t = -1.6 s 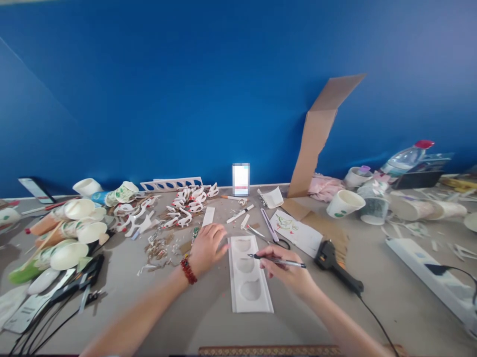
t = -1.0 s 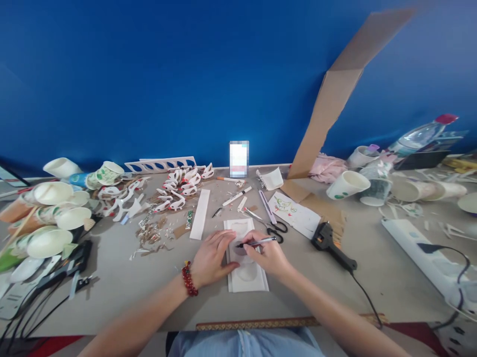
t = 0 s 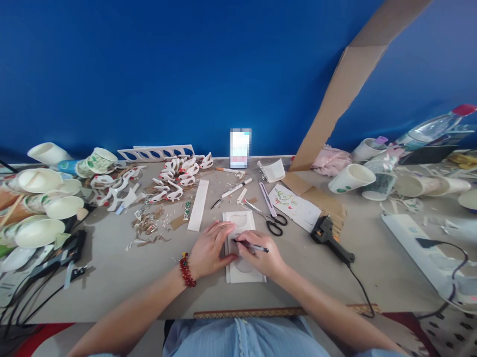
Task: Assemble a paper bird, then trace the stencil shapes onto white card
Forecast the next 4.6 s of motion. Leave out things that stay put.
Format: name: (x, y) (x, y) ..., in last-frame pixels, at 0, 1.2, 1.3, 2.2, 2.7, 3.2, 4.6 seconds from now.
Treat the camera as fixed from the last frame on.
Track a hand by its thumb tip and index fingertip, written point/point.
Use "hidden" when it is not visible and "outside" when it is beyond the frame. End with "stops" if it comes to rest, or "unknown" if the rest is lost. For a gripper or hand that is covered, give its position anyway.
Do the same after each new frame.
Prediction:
black pen with clear barrel: (251, 245) (252, 227) (252, 225) (248, 215) (253, 233) (253, 235) (266, 238)
right hand: (242, 245)/(238, 245) (248, 233)/(249, 239) (249, 232)/(250, 238) (242, 226)/(248, 229) (243, 236)/(241, 238) (242, 236)/(240, 238) (254, 237)/(253, 241)

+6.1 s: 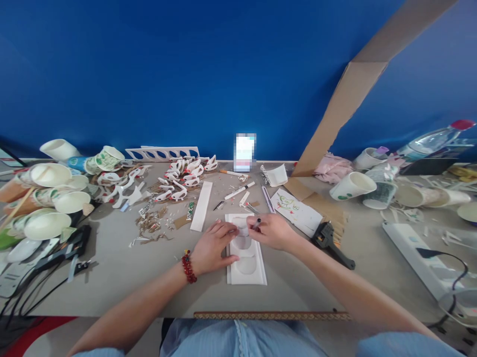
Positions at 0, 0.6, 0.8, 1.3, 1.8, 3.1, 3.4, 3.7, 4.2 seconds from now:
black pen with clear barrel: (256, 227) (255, 252) (265, 239) (267, 235) (278, 263) (254, 253) (258, 253) (265, 257) (272, 259)
left hand: (239, 259)/(241, 235) (239, 258)/(241, 235) (240, 259)/(241, 235) (240, 259)/(241, 235) (240, 259)/(242, 233) (234, 266)/(243, 237) stops
right hand: (250, 229)/(253, 233) (251, 243)/(251, 244) (255, 236)/(258, 244) (257, 234)/(258, 240) (266, 257)/(255, 248) (245, 256)/(245, 262) (248, 254)/(247, 261) (253, 256)/(255, 264) (259, 256)/(260, 266)

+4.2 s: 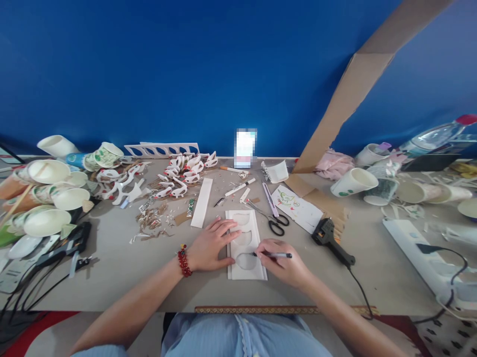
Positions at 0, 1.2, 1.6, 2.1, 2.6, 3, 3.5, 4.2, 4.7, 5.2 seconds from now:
black pen with clear barrel: (273, 255) (262, 257) (260, 263) (262, 265) (263, 255) (262, 247) (252, 238) (251, 240) (282, 251) (276, 259)
right hand: (259, 252)/(261, 261) (251, 258)/(252, 264) (249, 263)/(249, 268) (250, 264)/(251, 272) (253, 259)/(256, 266) (257, 254)/(260, 261) (252, 245)/(252, 253) (252, 247)/(254, 249) (267, 248)/(263, 250) (267, 251)/(256, 239)

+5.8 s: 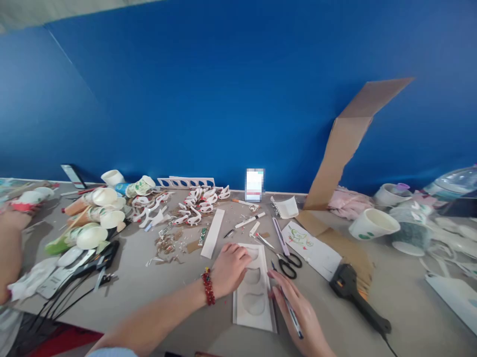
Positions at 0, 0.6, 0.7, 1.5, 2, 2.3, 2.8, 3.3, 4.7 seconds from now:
black pen with clear barrel: (288, 302) (294, 302) (300, 284) (284, 258) (290, 216) (267, 200) (218, 162) (203, 176) (294, 273)
white stencil with three cutouts: (252, 285) (240, 279) (243, 287) (243, 257) (248, 203) (232, 182) (198, 168) (191, 179) (193, 185)
left hand: (248, 268)/(251, 266) (235, 258)/(246, 257) (243, 269)/(255, 269) (230, 245)/(233, 246) (182, 194)/(186, 190) (185, 185)/(186, 180) unknown
right hand: (277, 293)/(269, 272) (281, 290)/(274, 271) (289, 276)/(283, 259) (270, 250)/(260, 244) (281, 211)/(272, 205) (258, 189)/(251, 185) (221, 172)/(214, 169) (203, 185)/(201, 179) (282, 264)/(280, 272)

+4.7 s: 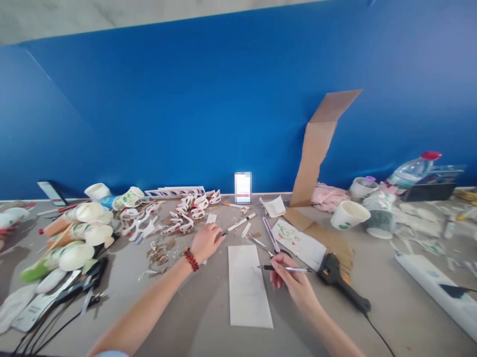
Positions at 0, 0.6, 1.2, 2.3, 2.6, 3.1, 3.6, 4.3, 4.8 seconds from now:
black pen with clear barrel: (285, 269) (278, 281) (281, 309) (169, 277) (139, 269) stops
white rectangular card: (248, 284) (248, 284) (248, 284) (248, 284) (249, 285) (239, 285) (235, 292) (244, 287) (245, 282)
small black pen cap: (223, 235) (241, 260) (246, 284) (162, 257) (145, 252) stops
lilac craft knife: (271, 235) (271, 235) (271, 235) (271, 235) (271, 235) (271, 235) (268, 229) (267, 225) (280, 252)
left hand: (224, 236)/(225, 236) (237, 252)/(239, 250) (244, 279)/(243, 279) (177, 245)/(180, 241) (241, 277)/(236, 248) (231, 262)/(224, 237) (231, 263)/(226, 245) (234, 263)/(229, 266) (236, 265)/(234, 257)
right hand: (274, 261)/(273, 269) (264, 274)/(261, 271) (263, 296)/(257, 299) (272, 274)/(267, 274) (266, 274)/(260, 269) (261, 278)/(256, 260) (269, 241)/(266, 241) (269, 230)/(262, 218) (270, 249)/(273, 249)

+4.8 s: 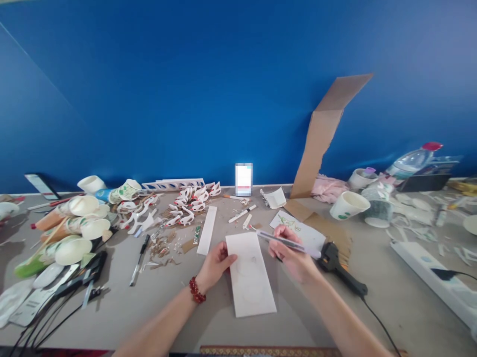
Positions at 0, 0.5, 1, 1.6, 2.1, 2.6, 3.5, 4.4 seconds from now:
white rectangular card: (249, 273) (253, 282) (257, 292) (255, 289) (257, 287) (257, 287) (255, 282) (252, 279)
lilac craft knife: (287, 243) (267, 271) (269, 280) (267, 284) (267, 281) (265, 278) (262, 273) (265, 274)
left hand: (238, 256)/(236, 249) (241, 263)/(235, 248) (239, 261)/(235, 259) (240, 260)/(234, 260) (238, 259)/(235, 258) (238, 259)/(236, 259) (239, 257)/(235, 251) (237, 254)/(235, 249)
right hand: (273, 240)/(275, 240) (247, 259)/(242, 255) (250, 266)/(246, 266) (249, 268)/(244, 268) (248, 267)/(241, 269) (247, 265)/(243, 269) (244, 260)/(242, 260) (247, 261)/(241, 260)

